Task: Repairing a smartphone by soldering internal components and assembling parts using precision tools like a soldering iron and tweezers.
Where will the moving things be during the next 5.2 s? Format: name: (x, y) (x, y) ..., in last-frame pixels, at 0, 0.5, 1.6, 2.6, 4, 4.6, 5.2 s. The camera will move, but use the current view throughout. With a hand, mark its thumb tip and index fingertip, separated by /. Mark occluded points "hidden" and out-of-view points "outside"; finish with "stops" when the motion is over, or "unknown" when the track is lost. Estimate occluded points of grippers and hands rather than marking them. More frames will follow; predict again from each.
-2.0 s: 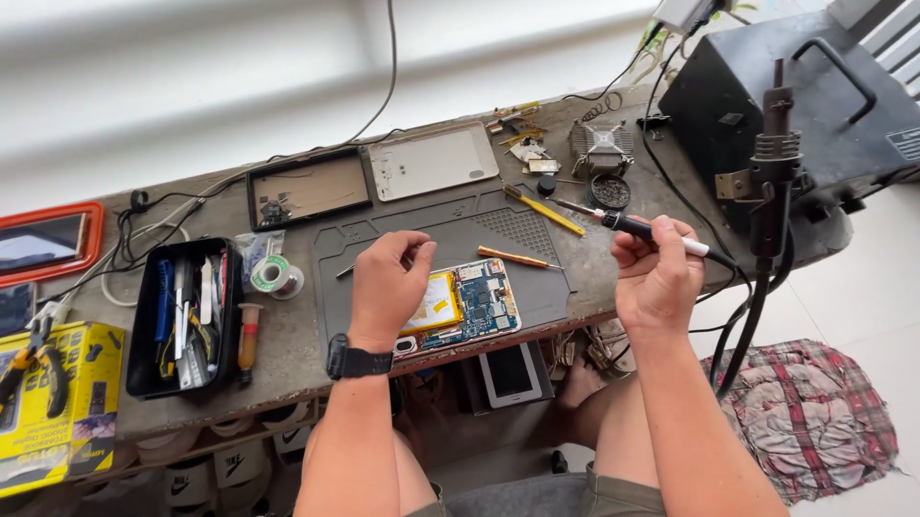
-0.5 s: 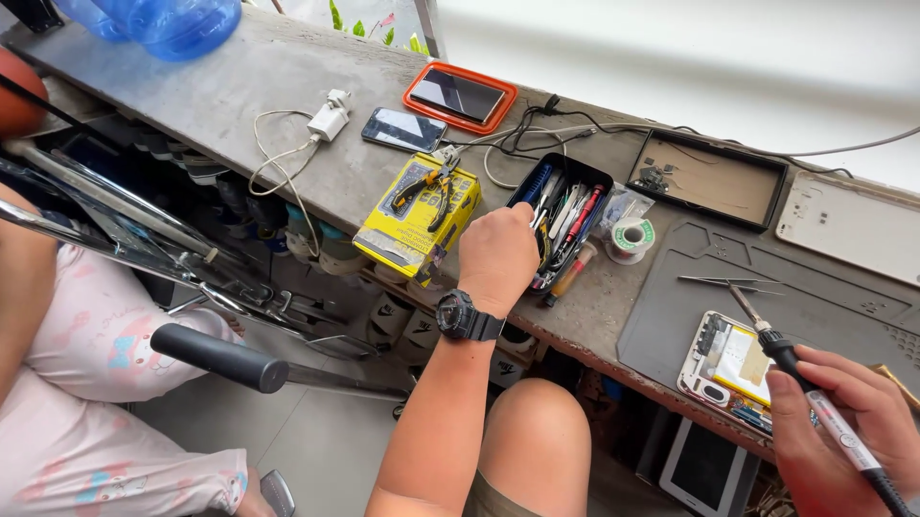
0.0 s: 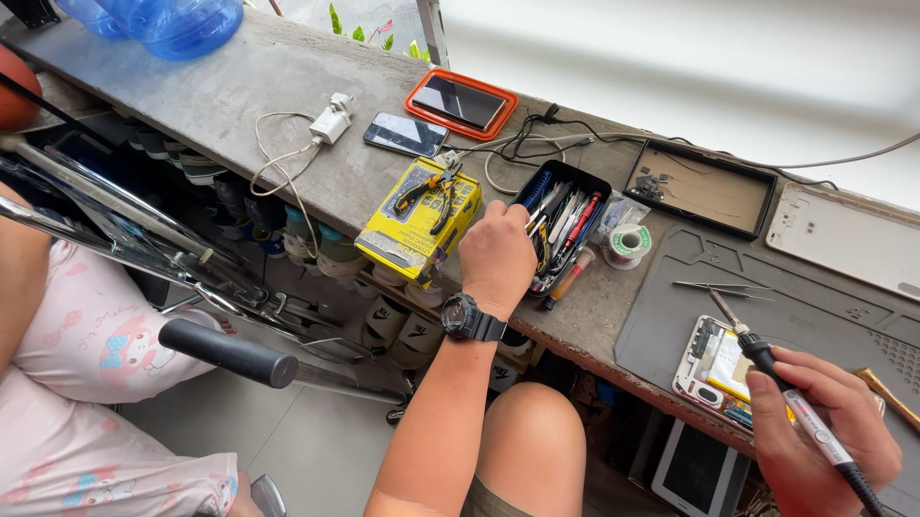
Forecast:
soldering iron with black and white handle: (788, 391) (788, 391) (791, 401) (817, 409) outside outside outside
silver tweezers: (533, 224) (531, 221) (524, 224) (553, 193) outside outside outside
left hand: (515, 234)/(523, 228) (521, 228)/(518, 225) (504, 224)/(512, 222) (549, 208)/(540, 211) outside outside outside
right hand: (753, 368)/(780, 368) (757, 369)/(782, 372) (760, 376)/(785, 382) (786, 385)/(811, 392) outside outside outside

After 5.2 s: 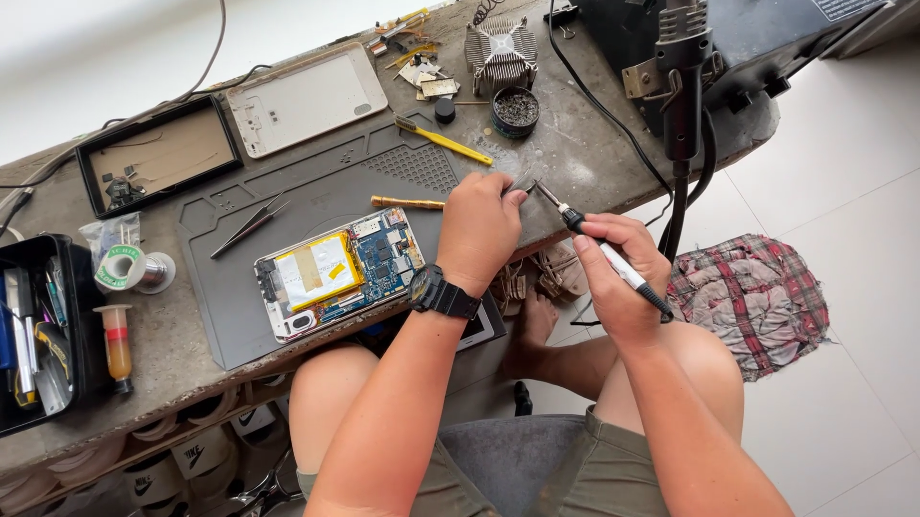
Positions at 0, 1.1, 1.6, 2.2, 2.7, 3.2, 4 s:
soldering iron with black and white handle: (597, 240) (615, 234) (609, 234) (601, 240) (602, 241) (597, 239) (614, 231)
right hand: (582, 234)/(590, 227) (608, 218)/(610, 223) (592, 225)/(606, 218) (585, 233)/(599, 223) (580, 240)/(595, 227) (586, 236)/(599, 225) (609, 217)/(610, 216)

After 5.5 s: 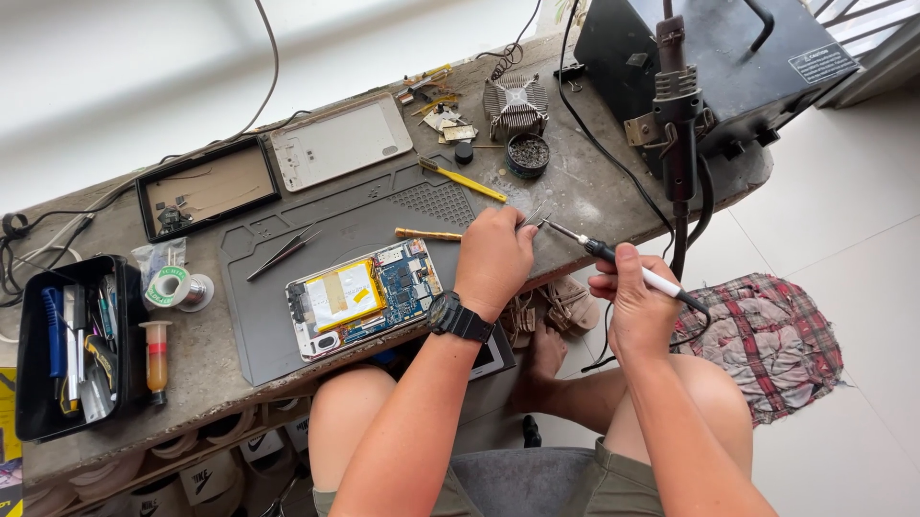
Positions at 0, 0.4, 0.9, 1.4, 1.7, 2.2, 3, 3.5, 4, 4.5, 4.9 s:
soldering iron with black and white handle: (621, 263) (621, 263) (611, 267) (604, 273) (595, 279) (588, 282) (633, 264) (619, 263) (613, 255) (625, 251) (644, 259)
right hand: (625, 243)/(617, 265) (620, 249)/(618, 258) (596, 263)/(610, 258) (589, 274)/(603, 266) (577, 281)/(588, 273) (572, 284)/(579, 277) (622, 269)/(636, 260) (604, 260)/(618, 251) (604, 249)/(614, 249) (627, 236)/(621, 253) (659, 241)/(645, 265)

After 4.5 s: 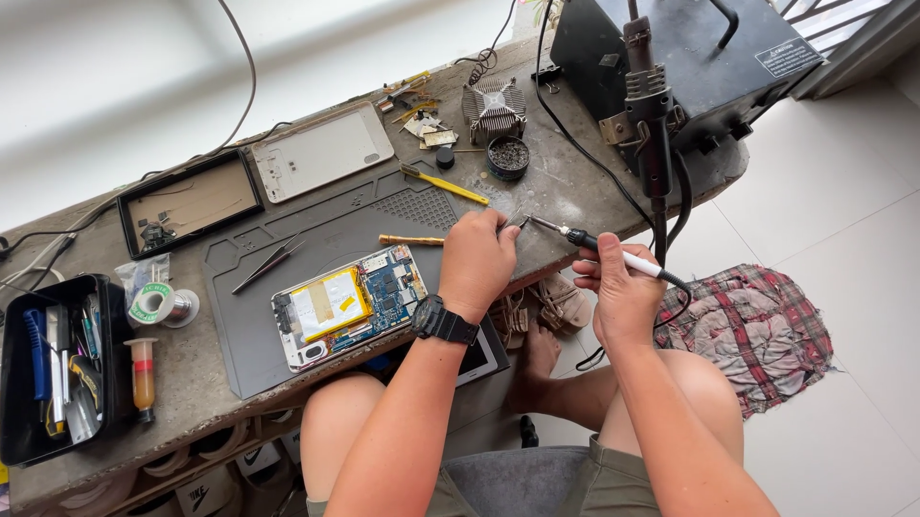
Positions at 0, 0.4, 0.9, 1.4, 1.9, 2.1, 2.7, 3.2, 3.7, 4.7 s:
soldering iron with black and white handle: (607, 248) (626, 255) (624, 254) (609, 254) (612, 258) (616, 260) (602, 265) (587, 274) (576, 279) (559, 288)
right hand: (608, 233)/(604, 251) (640, 237)/(627, 261) (630, 236)/(626, 253) (607, 242)/(611, 248) (605, 251)/(617, 248) (607, 258)/(620, 251) (585, 267)/(599, 260) (570, 278)/(580, 262) (565, 287)/(565, 281) (558, 297)/(540, 305)

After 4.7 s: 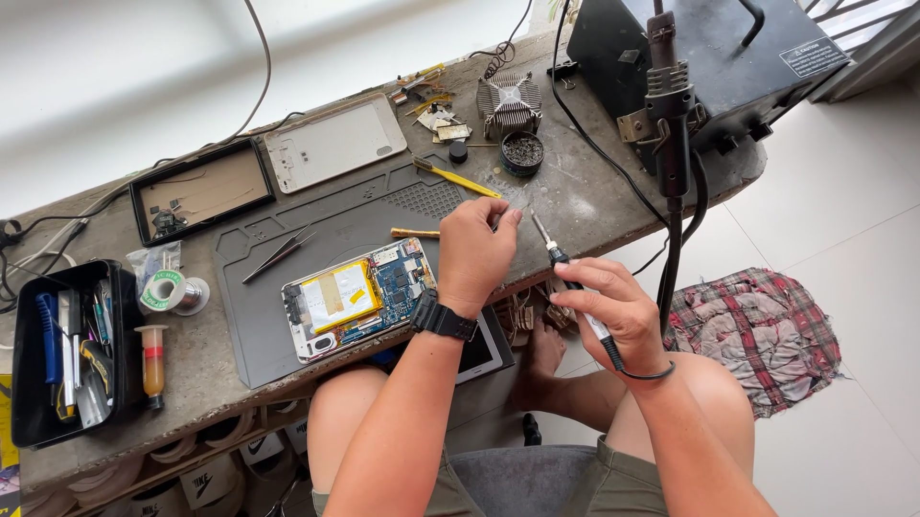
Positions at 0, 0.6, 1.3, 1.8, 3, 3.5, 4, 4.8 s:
soldering iron with black and white handle: (572, 284) (627, 265) (636, 262) (643, 259) (647, 253) (643, 259) (638, 263) (610, 170)
silver tweezers: (509, 211) (524, 214) (526, 215) (532, 215) (536, 217) (532, 216) (529, 216) (519, 234)
left hand: (517, 213)/(511, 213) (525, 217)/(522, 212) (531, 219)/(527, 214) (537, 219)/(532, 215) (540, 221)/(536, 217) (535, 221)/(532, 217) (532, 221)/(528, 217) (519, 243)/(516, 235)
right hand: (571, 293)/(553, 301) (614, 271)/(630, 262) (632, 257)/(643, 253) (650, 248)/(647, 252) (662, 243)/(656, 252) (640, 255)/(650, 251) (626, 266)/(642, 258) (593, 160)/(609, 162)

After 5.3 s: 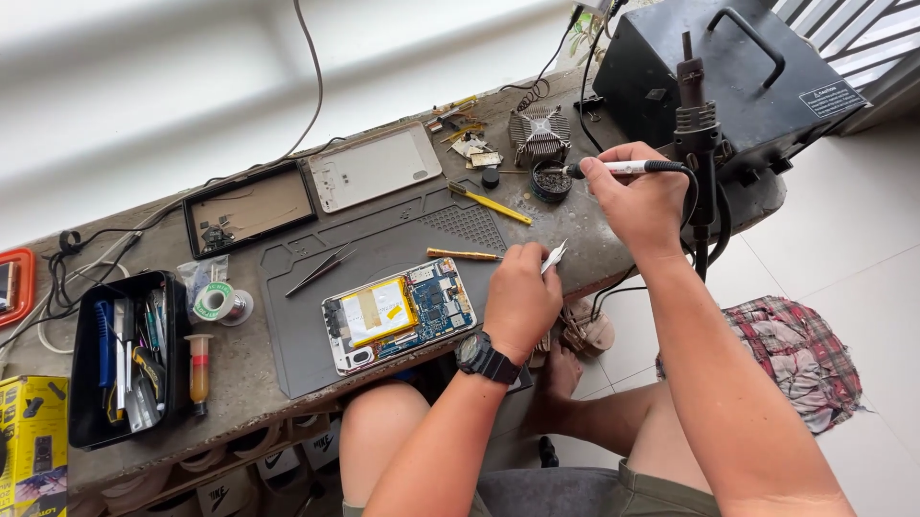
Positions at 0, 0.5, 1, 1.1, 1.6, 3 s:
soldering iron with black and white handle: (604, 168) (599, 172) (644, 240) (654, 246) (660, 251) (749, 269)
silver tweezers: (549, 261) (547, 260) (543, 260) (544, 261) (560, 253) (611, 238)
left hand: (549, 271)/(545, 260) (547, 270)/(542, 260) (545, 269)/(541, 261) (545, 269)/(541, 262) (552, 262)/(552, 249) (605, 240)/(607, 237)
right hand: (588, 160)/(604, 162) (585, 162)/(599, 163) (644, 232)/(648, 233) (656, 235)/(655, 241) (663, 240)/(660, 243) (744, 259)/(746, 256)

